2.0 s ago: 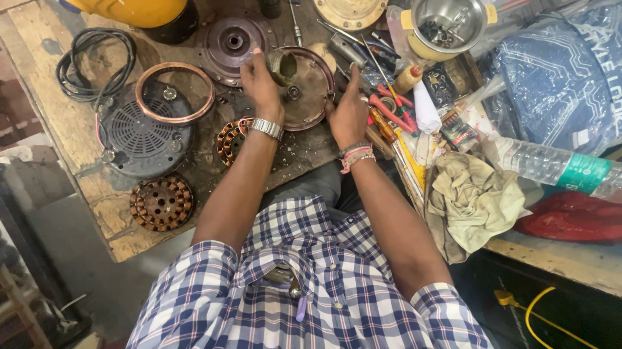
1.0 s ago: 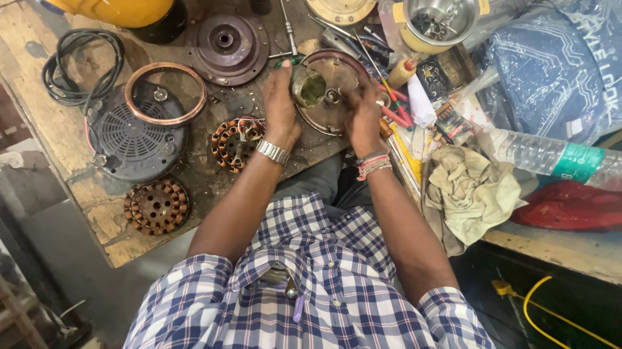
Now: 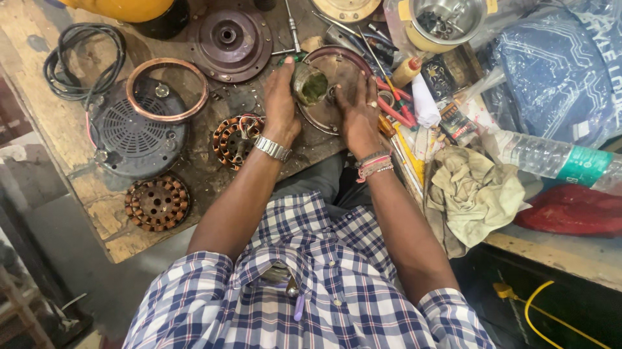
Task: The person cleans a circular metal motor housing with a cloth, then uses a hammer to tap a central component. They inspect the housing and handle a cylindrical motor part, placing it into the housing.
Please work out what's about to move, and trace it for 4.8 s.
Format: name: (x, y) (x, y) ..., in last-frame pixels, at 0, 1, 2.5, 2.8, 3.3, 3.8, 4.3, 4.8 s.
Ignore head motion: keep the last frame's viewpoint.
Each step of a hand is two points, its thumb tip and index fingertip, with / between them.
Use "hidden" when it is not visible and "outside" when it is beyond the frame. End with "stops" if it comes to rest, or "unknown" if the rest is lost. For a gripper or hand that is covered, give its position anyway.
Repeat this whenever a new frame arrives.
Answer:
left hand: (287, 60)/(295, 67) (284, 58)/(292, 68) (280, 60)/(288, 68) (279, 61)/(287, 66) (279, 60)/(288, 67) (280, 59)/(287, 71) stops
right hand: (342, 113)/(335, 89) (349, 99)/(340, 84) (353, 108)/(336, 86) (341, 104)/(333, 94) (345, 114)/(325, 90) (346, 108)/(333, 83) (354, 107)/(341, 85) (349, 109)/(335, 94)

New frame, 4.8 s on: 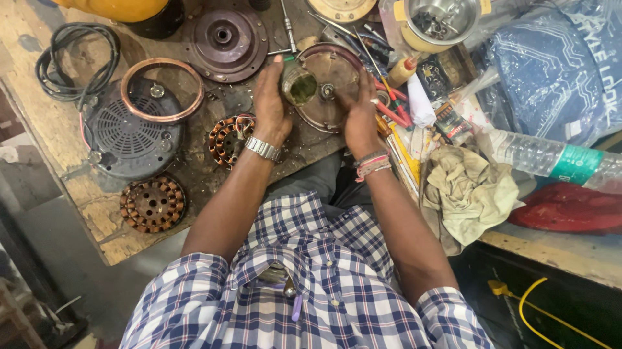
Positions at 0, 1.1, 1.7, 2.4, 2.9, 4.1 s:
small jar of green grease: (298, 84) (321, 83) (316, 84) (324, 93) stops
round maroon-rimmed motor housing: (328, 87) (292, 90) stops
left hand: (278, 62)/(284, 70) (303, 76)/(309, 64) (296, 76)/(305, 55) (306, 82)/(321, 60) (301, 80)/(319, 56) (305, 76)/(325, 58)
right hand: (349, 111)/(336, 96) (345, 128)/(330, 94) (340, 142)/(325, 104) (347, 113)/(330, 110) (346, 136)/(329, 103) (329, 151)/(313, 115)

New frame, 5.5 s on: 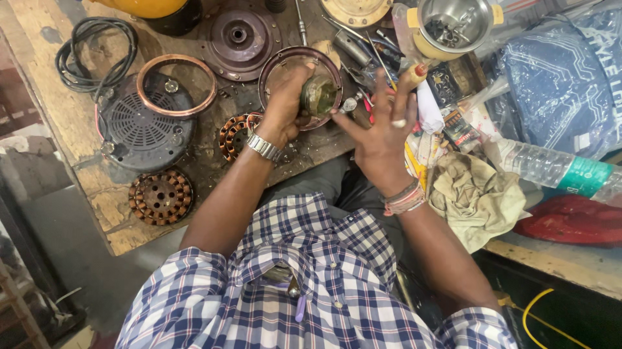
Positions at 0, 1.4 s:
right hand: (363, 130)/(336, 109) (347, 137)/(330, 108)

